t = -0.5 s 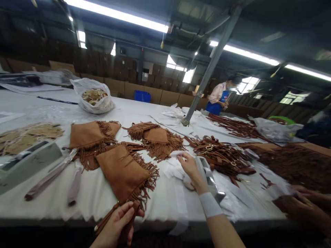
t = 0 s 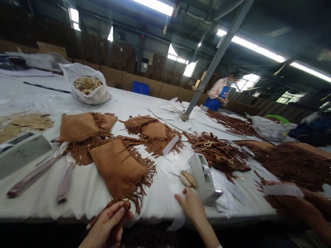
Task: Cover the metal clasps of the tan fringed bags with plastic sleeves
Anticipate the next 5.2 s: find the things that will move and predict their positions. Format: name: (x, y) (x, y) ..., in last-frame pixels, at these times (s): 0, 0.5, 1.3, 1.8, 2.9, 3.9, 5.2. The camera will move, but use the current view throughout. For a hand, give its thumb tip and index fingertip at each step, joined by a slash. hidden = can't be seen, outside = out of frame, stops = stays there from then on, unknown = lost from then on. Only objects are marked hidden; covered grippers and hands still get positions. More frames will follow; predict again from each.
tan fringed bag with strap: (120, 169) (109, 173) (103, 176) (100, 178) (88, 185) (91, 182) (85, 180)
long translucent plastic sleeve: (178, 205) (134, 225) (116, 247) outside (121, 247) (137, 221) (125, 226)
left hand: (128, 205)/(131, 208) (138, 206)/(143, 207) (122, 193)/(126, 195) (116, 188)/(119, 190) (131, 216)/(129, 225) (128, 214)/(128, 224) (125, 223)/(126, 227)
right hand: (180, 190)/(184, 193) (141, 205)/(143, 206) outside outside (126, 235)/(124, 229) (140, 211)/(135, 216) (123, 224)/(127, 219)

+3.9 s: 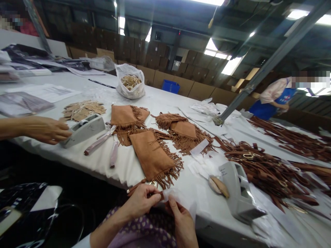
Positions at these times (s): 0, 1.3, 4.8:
long translucent plastic sleeve: (178, 199) (174, 200) (132, 197)
left hand: (162, 194)/(161, 203) (159, 201)/(159, 205) (133, 186)/(130, 192)
right hand: (170, 198)/(164, 200) (158, 201)/(159, 199) (171, 160)/(169, 162)

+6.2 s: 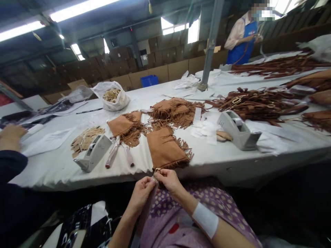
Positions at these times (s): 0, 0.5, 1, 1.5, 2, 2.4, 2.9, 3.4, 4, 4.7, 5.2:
long translucent plastic sleeve: (145, 210) (149, 206) (151, 197) (150, 203) (153, 203) (148, 201) (148, 200) (148, 200) (148, 197) (148, 198) (151, 194)
left hand: (156, 180)/(156, 183) (158, 179)/(158, 184) (156, 172)/(157, 178) (155, 169)/(154, 177) (155, 175)/(155, 182) (154, 171)/(153, 178) (154, 169)/(154, 176) unknown
right hand: (155, 171)/(156, 176) (157, 171)/(158, 178) (158, 168)/(158, 168) (155, 173)/(157, 182) (153, 169)/(154, 176) (157, 163)/(159, 173) (157, 166)/(161, 175) (155, 173)/(157, 184) (152, 173)/(153, 184) (149, 179)/(149, 183) (152, 177)/(152, 181)

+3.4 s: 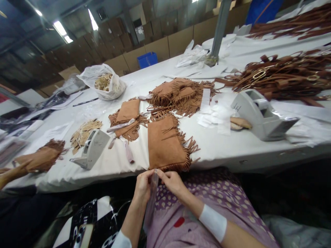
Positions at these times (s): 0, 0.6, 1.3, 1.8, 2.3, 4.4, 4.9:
long translucent plastic sleeve: (151, 201) (150, 199) (150, 200) (154, 195) (153, 194) hidden hidden
right hand: (157, 171)/(161, 182) (153, 173)/(155, 184) (151, 179)/(151, 183) (154, 175)/(155, 181) (153, 178)/(153, 181) (313, 106)/(300, 114) (298, 114)/(296, 119)

